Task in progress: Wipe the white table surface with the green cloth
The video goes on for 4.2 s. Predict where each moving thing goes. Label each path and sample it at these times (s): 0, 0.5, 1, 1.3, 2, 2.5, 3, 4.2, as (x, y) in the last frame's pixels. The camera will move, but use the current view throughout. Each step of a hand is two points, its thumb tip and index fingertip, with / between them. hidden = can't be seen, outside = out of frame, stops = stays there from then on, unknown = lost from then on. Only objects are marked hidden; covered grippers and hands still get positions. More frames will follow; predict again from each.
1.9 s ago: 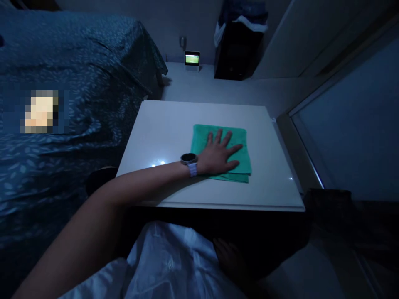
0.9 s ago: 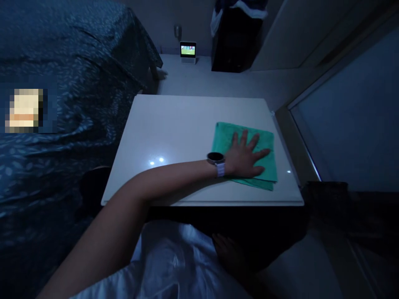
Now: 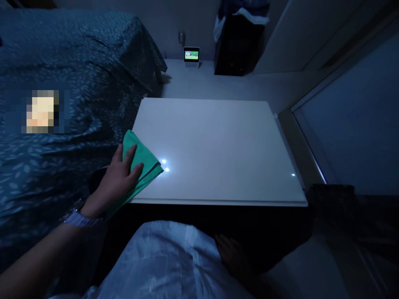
green cloth: (133, 169) (234, 156) (253, 173) (155, 167) (235, 176) (274, 180) (145, 182) (242, 109)
left hand: (143, 159)/(136, 145) (254, 168)/(255, 146) (269, 193)/(278, 173) (175, 173)/(176, 155) (257, 196)/(262, 173) (284, 212)/(301, 189) (171, 203)/(171, 176) (263, 110)/(258, 97)

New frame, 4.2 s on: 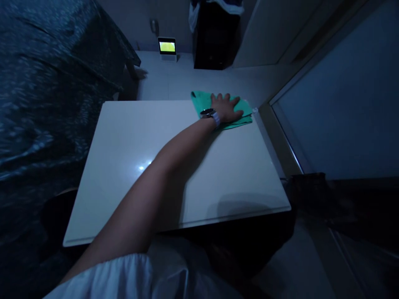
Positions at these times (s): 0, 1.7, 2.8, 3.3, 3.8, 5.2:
green cloth: (222, 110) (152, 107) (102, 166) (184, 115) (243, 137) (245, 137)
left hand: (242, 112)/(237, 97) (171, 100)/(164, 96) (116, 158)/(103, 138) (204, 114)/(197, 98) (256, 151)/(264, 138) (267, 152)/(264, 132)

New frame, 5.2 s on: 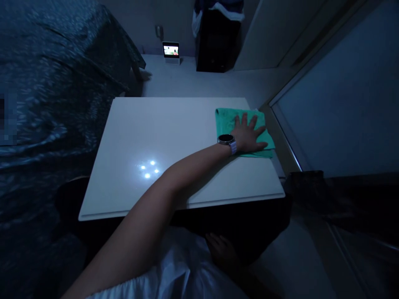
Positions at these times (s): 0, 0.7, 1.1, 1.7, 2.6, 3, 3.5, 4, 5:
green cloth: (244, 132) (121, 139) (139, 152) (250, 159) (151, 173) (262, 168) (198, 180) (111, 180) (113, 183)
left hand: (264, 145)/(262, 127) (145, 138)/(141, 124) (167, 147)/(155, 130) (266, 178)/(274, 161) (178, 173)/(170, 152) (284, 188)/(283, 169) (206, 216)/(224, 197) (123, 188)/(135, 164) unknown

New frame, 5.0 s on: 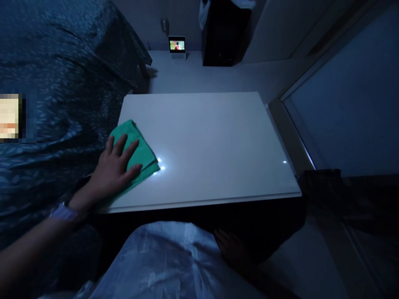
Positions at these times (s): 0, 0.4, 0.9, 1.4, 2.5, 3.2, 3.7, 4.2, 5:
green cloth: (127, 178) (128, 179) (155, 106) (152, 165) (182, 110) (181, 172) (200, 106) (198, 167) (218, 104)

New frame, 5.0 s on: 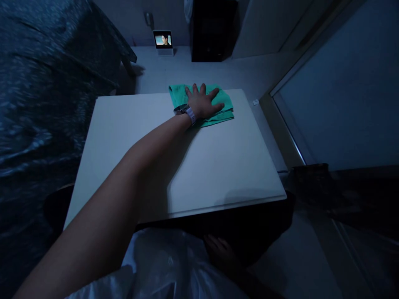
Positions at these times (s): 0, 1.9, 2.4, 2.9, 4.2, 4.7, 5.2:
green cloth: (201, 105) (245, 126) (258, 182) (151, 195) (111, 114) (205, 100) (253, 145)
left hand: (224, 104)/(216, 89) (263, 141)/(266, 128) (254, 212)/(283, 202) (166, 228)/(181, 201) (135, 107)/(125, 93) (224, 98)/(218, 85) (271, 162)/(277, 148)

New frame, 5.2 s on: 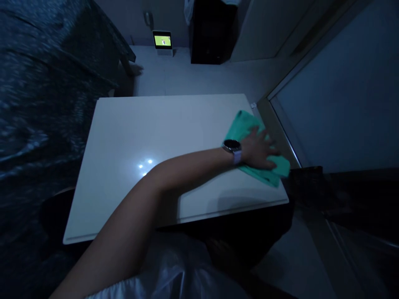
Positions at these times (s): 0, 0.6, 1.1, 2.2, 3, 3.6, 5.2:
green cloth: (256, 149) (201, 118) (189, 121) (146, 115) (221, 143) (132, 113) (194, 179)
left hand: (274, 166)/(279, 153) (220, 126)/(215, 105) (211, 127)/(201, 106) (172, 114)/(160, 97) (239, 156)/(240, 133) (164, 107)/(148, 94) (214, 201)/(219, 168)

